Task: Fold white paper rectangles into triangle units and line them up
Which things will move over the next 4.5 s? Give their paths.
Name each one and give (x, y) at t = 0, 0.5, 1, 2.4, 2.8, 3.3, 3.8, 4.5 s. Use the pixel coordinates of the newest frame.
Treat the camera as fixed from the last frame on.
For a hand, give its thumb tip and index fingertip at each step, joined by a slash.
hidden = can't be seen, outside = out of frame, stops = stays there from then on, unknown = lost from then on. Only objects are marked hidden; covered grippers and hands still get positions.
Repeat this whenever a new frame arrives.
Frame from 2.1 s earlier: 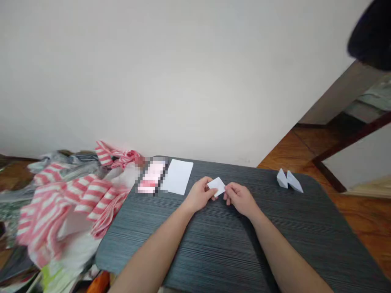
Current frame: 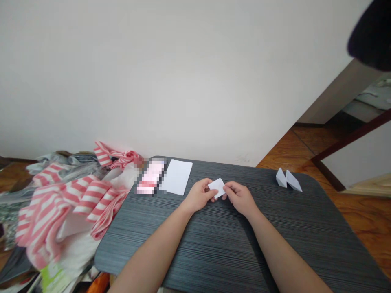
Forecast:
left hand: (219, 192)/(217, 189) (215, 185)/(218, 192) (215, 185)/(219, 195) (218, 188)/(218, 193) (217, 186)/(221, 191) (221, 192)/(223, 188) (218, 187)/(220, 190) (217, 186)/(220, 191)
right hand: (225, 188)/(222, 190) (227, 186)/(224, 191) (226, 187)/(228, 197) (225, 190)/(223, 193) (226, 189)/(227, 196) (228, 186)/(229, 193) (226, 188)/(225, 186) (226, 187)/(226, 193)

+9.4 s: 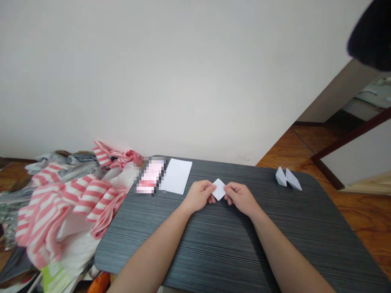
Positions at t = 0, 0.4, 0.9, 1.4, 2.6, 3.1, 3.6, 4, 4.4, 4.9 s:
left hand: (216, 186)/(216, 194) (213, 182)/(217, 187) (217, 187)/(221, 187) (218, 189)/(218, 191) (216, 186)/(216, 189) (215, 185)/(215, 190) (216, 187)/(217, 191) stops
right hand: (225, 188)/(226, 197) (229, 185)/(223, 192) (226, 189)/(224, 190) (224, 189)/(220, 180) (225, 190)/(220, 187) (222, 195)/(218, 192) (222, 195)/(217, 195) (223, 193)/(219, 195) (223, 191)/(223, 196) (223, 190)/(222, 185)

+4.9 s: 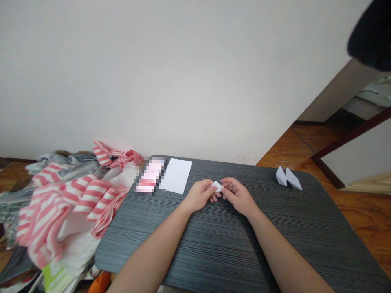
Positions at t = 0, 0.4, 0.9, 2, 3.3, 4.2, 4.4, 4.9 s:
right hand: (223, 189)/(222, 184) (223, 189)/(224, 198) (222, 190)/(224, 198) (224, 187)/(224, 197) (227, 184)/(226, 194) (223, 189)/(223, 197) stops

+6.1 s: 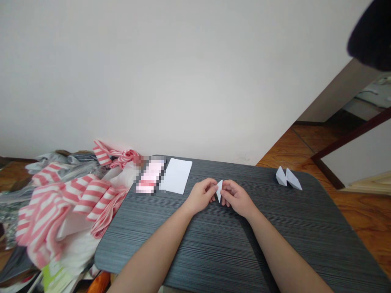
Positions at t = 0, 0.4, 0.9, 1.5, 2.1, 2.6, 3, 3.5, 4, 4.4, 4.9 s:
left hand: (218, 187)/(220, 187) (219, 189)/(224, 185) (221, 195)/(225, 187) (218, 189)/(221, 184) (217, 188)/(217, 180) (219, 191)/(218, 183) (219, 191)/(219, 192) (220, 194)/(221, 199) stops

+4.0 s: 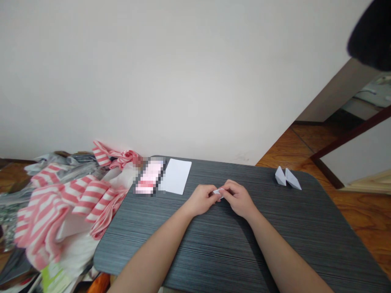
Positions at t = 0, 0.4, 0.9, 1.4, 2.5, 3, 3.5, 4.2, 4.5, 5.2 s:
folded white paper: (218, 193) (218, 193) (219, 194) (220, 192) (219, 190) (218, 181) (219, 181) (219, 184) stops
left hand: (221, 195)/(220, 201) (221, 194)/(221, 201) (221, 192)/(222, 202) (218, 189)/(219, 197) (214, 185)/(218, 189) (208, 178)/(208, 179) (211, 180)/(211, 179) (214, 184)/(214, 186) (214, 184)/(213, 186) (217, 188)/(214, 185)
right hand: (222, 190)/(219, 194) (222, 191)/(218, 191) (222, 189)/(219, 194) (224, 188)/(226, 195) (225, 186)/(224, 189) (231, 181)/(229, 181) (233, 180)/(232, 182) (224, 190)/(220, 188) (225, 187)/(221, 189) (225, 187)/(225, 180)

